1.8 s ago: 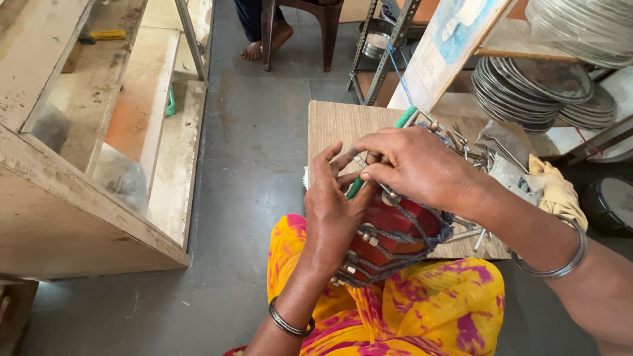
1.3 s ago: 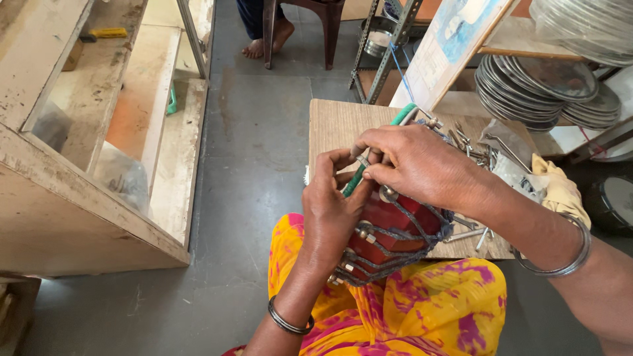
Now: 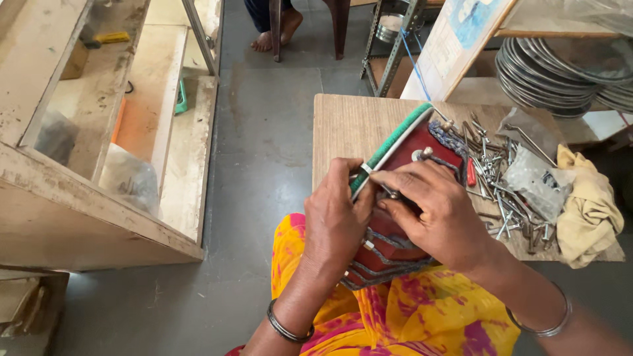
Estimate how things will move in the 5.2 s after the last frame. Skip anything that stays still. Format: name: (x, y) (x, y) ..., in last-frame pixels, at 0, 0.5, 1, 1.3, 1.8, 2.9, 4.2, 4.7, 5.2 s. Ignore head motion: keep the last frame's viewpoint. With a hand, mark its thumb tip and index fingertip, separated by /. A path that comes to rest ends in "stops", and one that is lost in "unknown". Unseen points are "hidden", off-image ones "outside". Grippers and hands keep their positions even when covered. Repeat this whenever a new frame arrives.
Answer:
red rope-laced drum with green rim: (401, 203) (409, 192) (416, 188) (421, 190) (421, 179) (413, 163) (403, 149) (408, 155) (414, 160)
steel hook bolt: (373, 175) (388, 165) (396, 154) (399, 154) (400, 139) (389, 124) (370, 122) (375, 113) (393, 104)
small steel nut: hidden hidden hidden hidden hidden hidden (477, 200) (471, 178) (462, 144)
left hand: (370, 177)/(357, 159) (383, 166)/(372, 147) (418, 175)/(382, 135) (424, 186)/(379, 122) (422, 210)/(382, 107) (401, 190)/(379, 101) (390, 185)/(357, 98) (400, 179)/(354, 94) (427, 165)/(371, 86)
right hand: (384, 203)/(376, 174) (394, 187)/(401, 159) (425, 166)/(436, 151) (437, 149)/(437, 135) (438, 135)/(437, 118) (485, 244)/(485, 238) (477, 204)/(475, 197) (456, 199)/(456, 201) (474, 157)/(468, 148)

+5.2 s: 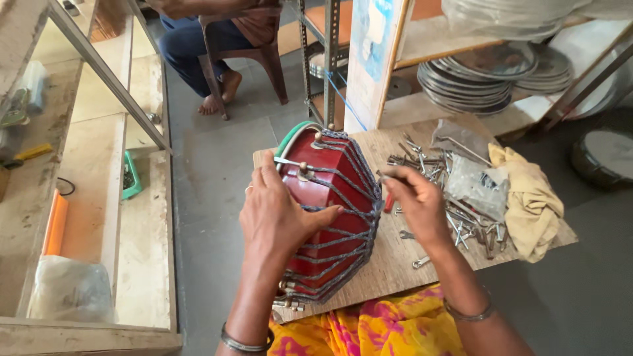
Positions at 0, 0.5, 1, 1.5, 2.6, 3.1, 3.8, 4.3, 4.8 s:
red rope-laced drum with green rim: (324, 210) (318, 226) (317, 229) stops
steel hook bolt: (291, 163) (290, 163) (293, 163) (294, 166) (288, 170) (290, 173) (288, 173) stops
small steel nut: (379, 174) (318, 169) (320, 165) (322, 166) (314, 169) (318, 172) hidden hidden hidden
left hand: (338, 211)/(266, 151) (336, 208)/(263, 155) (341, 207)/(267, 157) (344, 208)/(270, 161) (339, 210)/(261, 167) (338, 213)/(260, 167) (340, 214)/(262, 170) (338, 213)/(259, 170) (335, 213)/(257, 173)
right hand: (392, 184)/(386, 176) (325, 169)/(321, 158) (328, 170)/(323, 159) (328, 165)/(330, 156) (320, 167)/(320, 163) (320, 163)/(319, 155) (317, 170)/(318, 161) (314, 175)/(318, 165) (311, 169)/(313, 164)

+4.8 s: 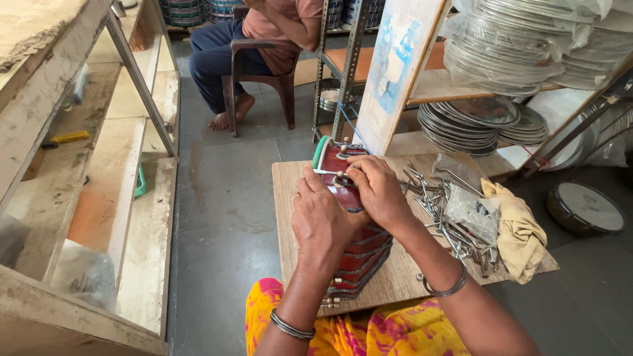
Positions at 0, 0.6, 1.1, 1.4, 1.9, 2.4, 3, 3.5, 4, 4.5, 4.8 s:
right hand: (349, 171)/(351, 167) (349, 179)/(350, 167) (348, 176)/(351, 167) (349, 176)/(352, 169) (346, 179)/(349, 167) (346, 180)/(350, 167) (346, 179)/(349, 169) (349, 183)/(351, 171) (345, 178)/(348, 171) stops

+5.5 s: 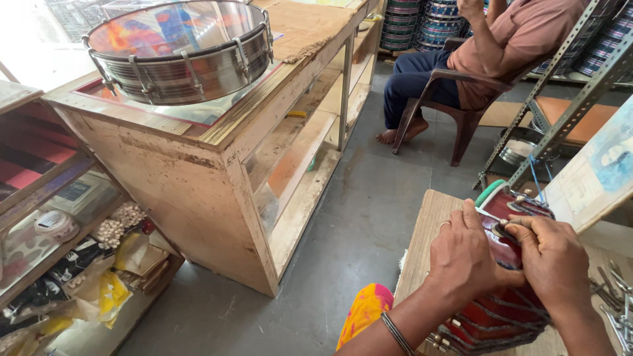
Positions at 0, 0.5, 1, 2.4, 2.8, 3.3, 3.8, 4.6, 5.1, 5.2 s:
red rope-laced drum with green rim: (494, 282) (498, 282) (497, 283) (455, 297) (487, 298) (506, 289) (481, 297) (544, 296) (533, 294) (531, 294)
steel hook bolt: (490, 216) (494, 217) (492, 218) (401, 307) (422, 327) (448, 323) (420, 309) (487, 293) (479, 291) (475, 290)
small steel nut: hidden hidden hidden (412, 315) (434, 335) (459, 328) (430, 318) (497, 301) (488, 299) (484, 299)
left hand: (527, 281)/(461, 201) (531, 283)/(464, 202) (529, 286)/(460, 204) (415, 266)/(413, 251) (435, 281)/(436, 265) (467, 256)/(466, 239) (466, 242)/(459, 235) (525, 227)/(506, 228) (509, 227)/(491, 232) (505, 227)/(486, 234)
right hand: (511, 229)/(515, 226) (512, 230)/(519, 225) (511, 233)/(515, 225) (485, 268)/(477, 264) (460, 256)/(452, 253) (449, 241)/(442, 239) (522, 335)/(515, 331) outside outside outside

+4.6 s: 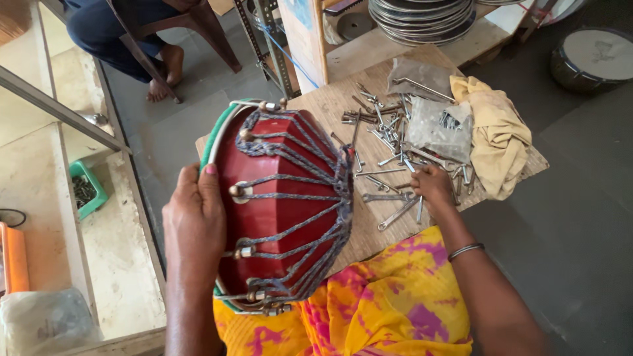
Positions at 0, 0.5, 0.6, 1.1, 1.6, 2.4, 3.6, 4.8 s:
red rope-laced drum with green rim: (279, 206) (273, 209) (274, 210) (275, 213) (273, 224) (275, 219) (269, 219) (278, 182)
steel hook bolt: (233, 254) (228, 258) (227, 259) (238, 244) (248, 231) (252, 226) (244, 224) (247, 192)
small steel nut: (247, 252) (241, 255) (241, 257) (254, 242) (265, 232) (268, 227) (257, 223) (259, 190)
steel hook bolt: (410, 167) (392, 144) (387, 138) (354, 97) (237, 140) (228, 165) (226, 170) (226, 138)
left hand: (207, 167)/(207, 173) (198, 177)/(201, 187) (197, 178)/(201, 191) (219, 169)/(217, 168) (238, 178)/(234, 171) (238, 176)/(234, 170) (226, 174)/(209, 155) (222, 144)/(202, 126)
right hand: (415, 170)/(414, 171) (391, 164)/(386, 164) (392, 165)/(388, 165) (347, 107)/(346, 82) (227, 136)/(207, 110) (219, 168)/(198, 148) (243, 164)/(224, 151) (372, 162)/(368, 155)

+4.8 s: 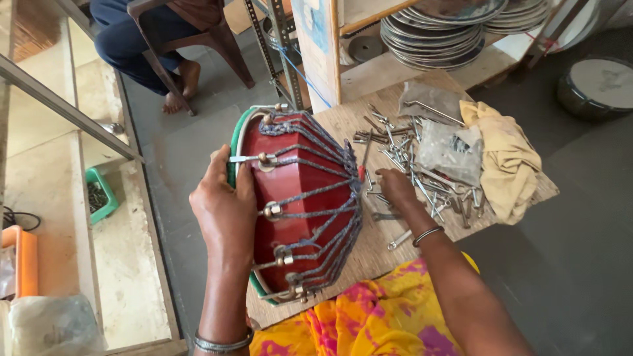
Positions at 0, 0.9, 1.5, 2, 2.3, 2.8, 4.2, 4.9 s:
red rope-laced drum with green rim: (295, 203) (292, 211) (288, 217) (293, 215) (296, 212) (291, 215) (289, 217) (296, 219)
steel hook bolt: (264, 212) (265, 204) (264, 200) (272, 197) (278, 194) (271, 201) (271, 200) (279, 208)
small steel nut: (276, 210) (275, 202) (272, 199) (281, 196) (287, 193) (281, 200) (281, 198) (289, 208)
steel hook bolt: (247, 158) (251, 156) (247, 154) (255, 152) (259, 149) (250, 155) (246, 158) (256, 160)
small steel nut: hidden (308, 140) (262, 152) (268, 149) (273, 145) (274, 144) (268, 157) (283, 160)
left hand: (243, 164)/(225, 145) (241, 159)/(241, 149) (231, 162)/(238, 157) (238, 160)/(244, 158) (242, 160)/(251, 154) (239, 164)/(237, 153) (242, 168)/(236, 170) (251, 168)/(247, 162)
right hand: (381, 182)/(378, 175) (314, 144)/(311, 134) (267, 153)/(263, 140) (273, 151)/(266, 140) (279, 147)/(274, 140) (279, 145)/(277, 138) (269, 154)/(276, 150) (286, 166)/(287, 152)

